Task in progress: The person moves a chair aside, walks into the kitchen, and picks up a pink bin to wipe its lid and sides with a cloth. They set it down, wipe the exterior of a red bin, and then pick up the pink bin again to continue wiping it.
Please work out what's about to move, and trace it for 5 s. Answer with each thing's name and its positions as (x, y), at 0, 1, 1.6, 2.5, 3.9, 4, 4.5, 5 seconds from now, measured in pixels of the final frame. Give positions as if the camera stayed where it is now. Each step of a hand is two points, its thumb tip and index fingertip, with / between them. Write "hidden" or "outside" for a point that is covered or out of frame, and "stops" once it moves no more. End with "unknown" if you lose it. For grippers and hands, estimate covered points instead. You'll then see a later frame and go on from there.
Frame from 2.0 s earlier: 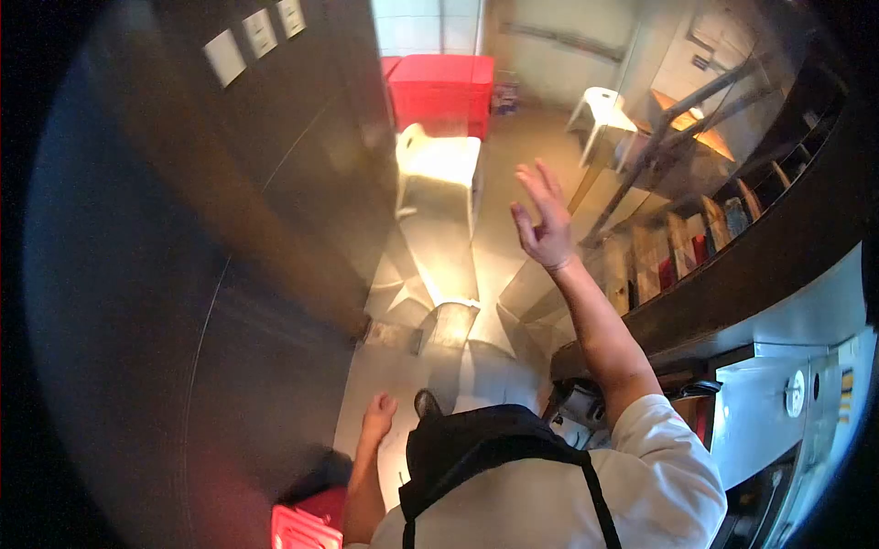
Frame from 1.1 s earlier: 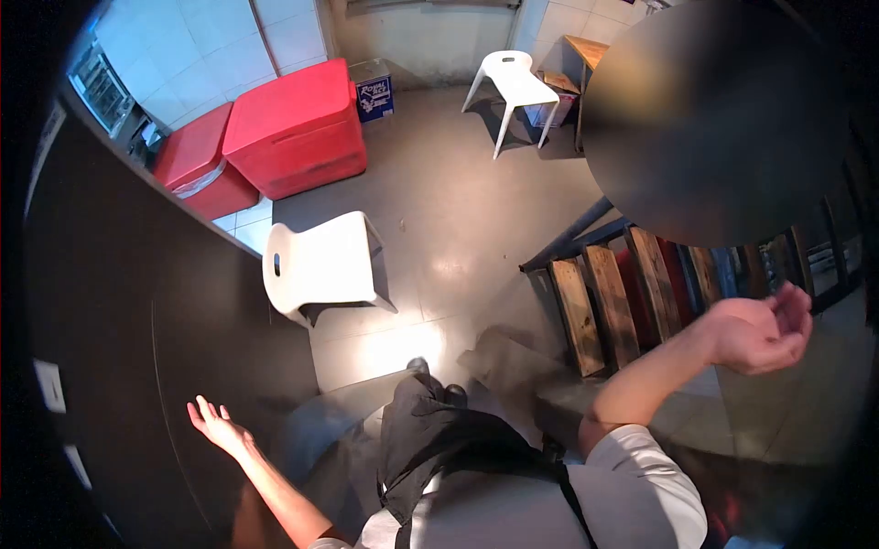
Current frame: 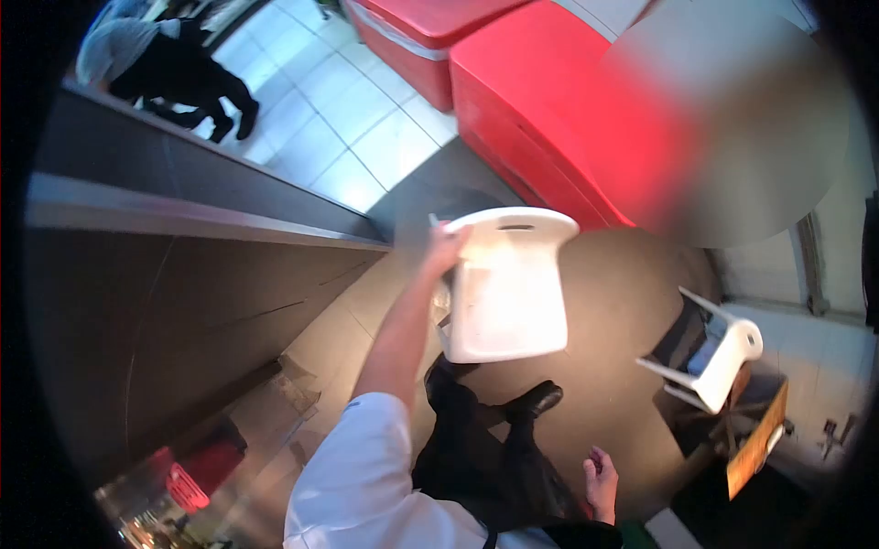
white plastic chair: (505, 291) (556, 288) (593, 324) (660, 324) (686, 265) stops
left hand: (467, 229)/(445, 224) (544, 306)/(517, 314) (569, 343)/(551, 353) (652, 325)/(628, 317) (687, 380)/(674, 370) (684, 361)/(667, 355) (586, 417)/(578, 421) (479, 308)/(475, 311)
right hand: (585, 460)/(593, 447) (594, 309)/(599, 301) (633, 331)/(633, 331) (680, 350)/(673, 362) (713, 356)/(709, 356) (716, 348)/(712, 348) (715, 309)/(713, 312) (667, 250)/(666, 250)

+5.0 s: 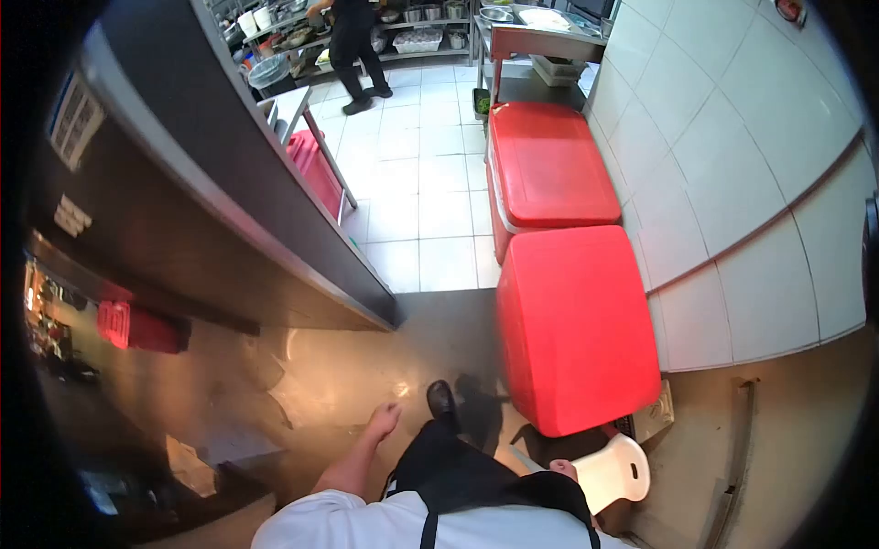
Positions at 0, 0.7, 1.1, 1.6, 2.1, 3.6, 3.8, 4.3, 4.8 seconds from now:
left hand: (400, 409)/(398, 409) (358, 351)/(359, 363) (393, 256)/(399, 261) (349, 183)/(353, 186) (358, 177)/(362, 179) (445, 156)/(449, 157) (422, 162)/(426, 165) (384, 129)/(390, 131) (357, 122)/(364, 122)
right hand: (551, 464)/(553, 464) (530, 321)/(532, 329) (527, 182)/(528, 189) (484, 160)/(484, 165) (415, 96)/(419, 99) (370, 93)/(373, 96) (357, 82)/(369, 90) (281, 103)/(287, 116) (275, 112)/(272, 123)

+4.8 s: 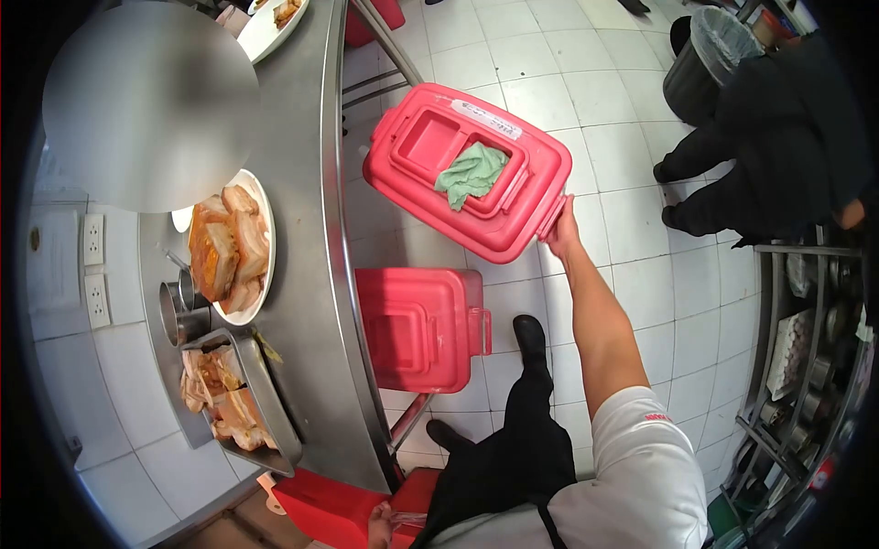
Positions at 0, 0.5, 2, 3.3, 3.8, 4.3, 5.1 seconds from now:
pink lidded bin labeled KING CRAB: (467, 172) (503, 284) (426, 485) (342, 470) (350, 470) (370, 454) (347, 476)
light green cloth: (471, 174) (471, 174) (471, 174) (471, 174) (471, 174) (471, 174) (317, 489)
left hand: (385, 504)/(390, 508) (420, 521)/(423, 518) (256, 424)/(258, 420) (233, 338)/(237, 337) (223, 344)/(225, 345) (256, 380)/(261, 370) (363, 474)/(372, 456)
right hand: (571, 195)/(542, 196) (586, 335)/(560, 319) (411, 483)/(420, 470) (326, 457)/(338, 450) (321, 457)/(329, 451) (322, 457)/(326, 449) (324, 494)/(325, 489)

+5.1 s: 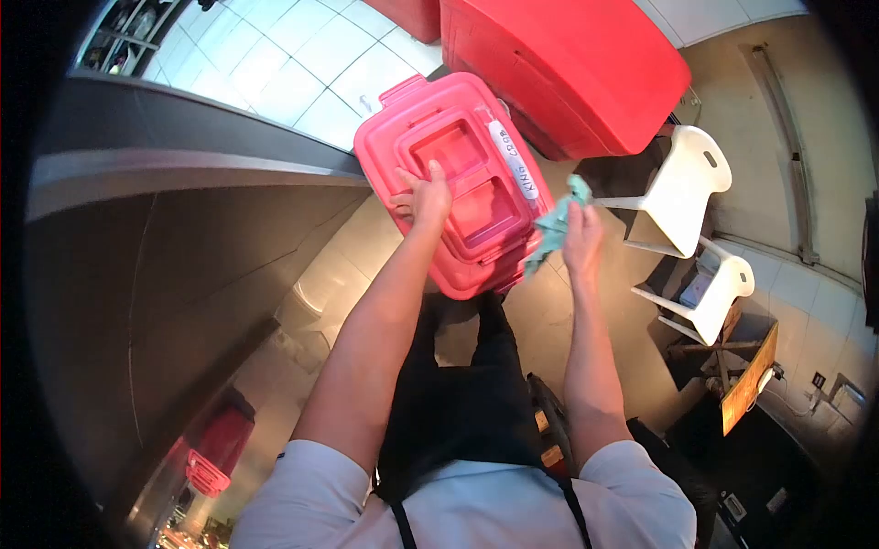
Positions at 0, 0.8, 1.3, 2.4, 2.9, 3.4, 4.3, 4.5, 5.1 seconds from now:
pink lidded bin labeled KING CRAB: (456, 185) (486, 165) (486, 172) hidden (442, 173) (443, 175) (445, 179) (451, 195) (431, 255)
light green cloth: (555, 226) (569, 216) (524, 145) (442, 84) (413, 78) (474, 68) (501, 168) (525, 173) (497, 277)
right hand: (552, 204)/(545, 211) (533, 199)/(537, 177) (524, 159)/(522, 142) (452, 84)/(441, 78) (417, 92)/(408, 86) (470, 67)/(475, 67) (503, 176)/(506, 155) (509, 174)/(521, 161) (488, 275)/(501, 266)

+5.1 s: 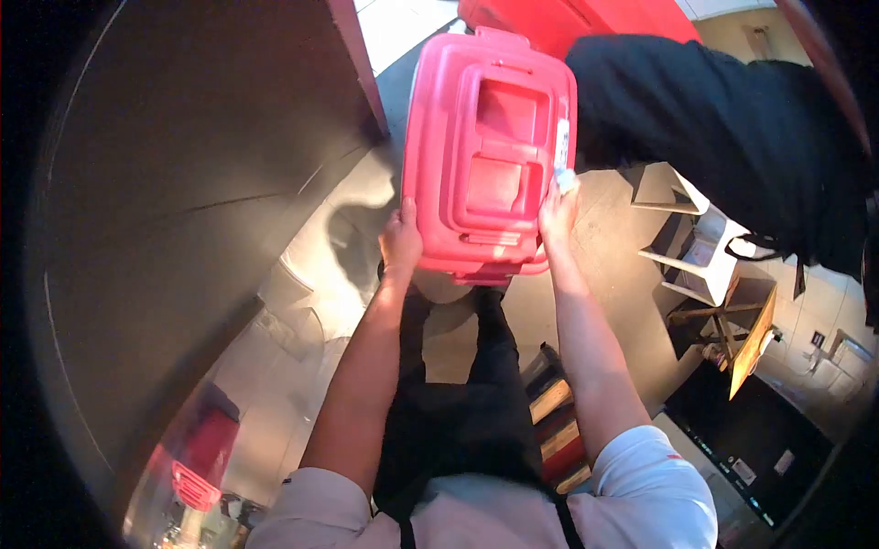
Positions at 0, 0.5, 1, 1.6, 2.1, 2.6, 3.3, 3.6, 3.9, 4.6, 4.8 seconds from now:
pink lidded bin labeled KING CRAB: (490, 154) (462, 204) (469, 208) (472, 207) (471, 207) (470, 211) (462, 213) (473, 212) (460, 224) (460, 211) (463, 211)
light green cloth: (564, 180) (427, 251) (425, 239) (423, 223) (414, 141) (436, 297) (417, 306) (388, 123) (413, 311) (392, 274) (403, 288)
left hand: (408, 198)/(410, 214) (417, 282)/(404, 267) (430, 256)/(416, 237) (422, 242)/(417, 219) (412, 152)/(398, 136) (426, 304)/(422, 283) (413, 311)/(405, 293) (385, 140)/(373, 132) (412, 325)/(403, 308) (399, 272)/(399, 268) (406, 299)/(404, 291)
right hand: (555, 178)/(565, 170) (448, 285)/(452, 244) (467, 148)/(479, 104) (466, 150)/(478, 109) (464, 150)/(476, 108) (463, 151)/(477, 110) (464, 150)/(476, 107) (463, 149)/(475, 108) (464, 148)/(472, 110) (454, 151)/(462, 113) (456, 150)/(465, 112)

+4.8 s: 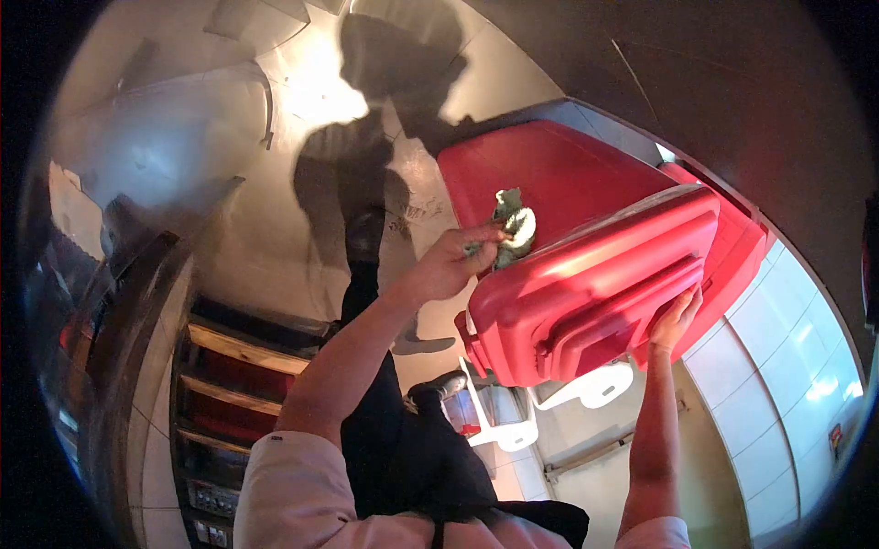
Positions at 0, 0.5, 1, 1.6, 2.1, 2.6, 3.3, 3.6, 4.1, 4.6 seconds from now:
pink lidded bin labeled KING CRAB: (580, 258) (588, 279) (613, 335) (608, 421) (592, 347) (586, 344) (597, 309) (592, 292) (579, 280) (564, 274)
light green cloth: (511, 228) (618, 228) (538, 385) (640, 393) (552, 375) (563, 390) (610, 280) (610, 288) (592, 268) (527, 288)
left hand: (496, 236)/(500, 226) (595, 251)/(590, 251) (534, 396)/(544, 395) (584, 432)/(583, 418) (609, 371)/(628, 345) (608, 375)/(621, 344) (613, 378)/(618, 338) (614, 385)/(620, 336) (613, 391)/(622, 336) (613, 395)/(620, 334)
right hand: (689, 291)/(697, 279) (686, 288)/(697, 282) (689, 294)/(701, 283) (629, 395)/(641, 385) (553, 375)/(553, 376) (545, 388)/(550, 394) (597, 284)/(611, 277) (581, 295)/(601, 294) (570, 276)/(588, 271) (518, 290)/(539, 283)

